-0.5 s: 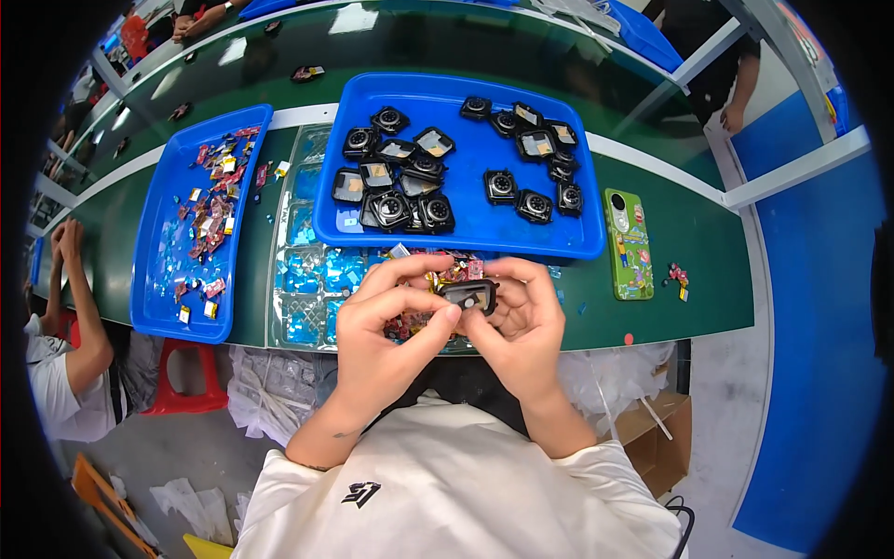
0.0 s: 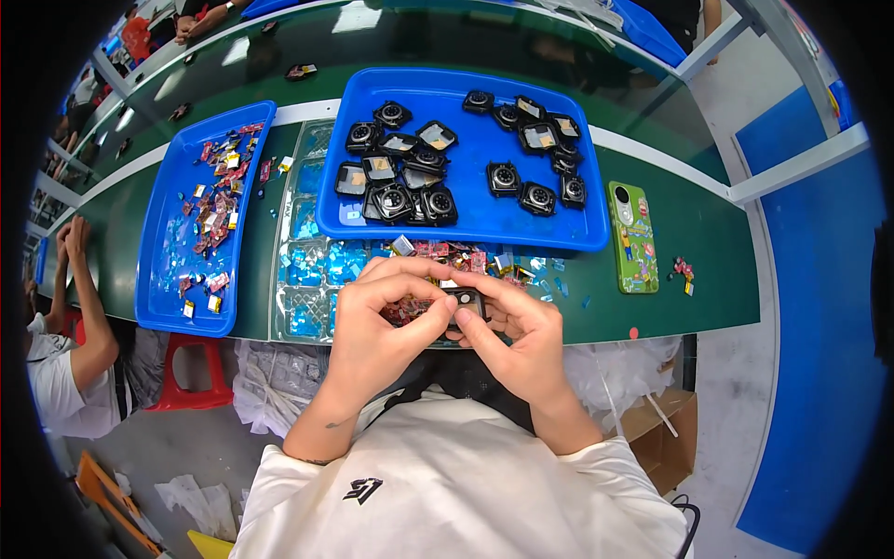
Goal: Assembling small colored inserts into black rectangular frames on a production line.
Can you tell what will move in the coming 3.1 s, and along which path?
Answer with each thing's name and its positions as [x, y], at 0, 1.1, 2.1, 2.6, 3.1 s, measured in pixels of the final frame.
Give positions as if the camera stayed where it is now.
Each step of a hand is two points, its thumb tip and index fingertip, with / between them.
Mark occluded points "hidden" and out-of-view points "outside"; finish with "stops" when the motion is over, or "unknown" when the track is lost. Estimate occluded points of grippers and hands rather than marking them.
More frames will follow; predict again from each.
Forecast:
black frame with red circuit board insert: [462, 300] [459, 324] [452, 132] [405, 65] [423, 56]
left hand: [442, 307]/[441, 303] [445, 337]/[440, 327] [426, 126]/[422, 118] [396, 65]/[386, 62] [429, 205]/[422, 193]
right hand: [463, 312]/[456, 275] [472, 318]/[479, 309] [554, 293]/[560, 287] [549, 288]/[556, 287] [545, 288]/[550, 287]

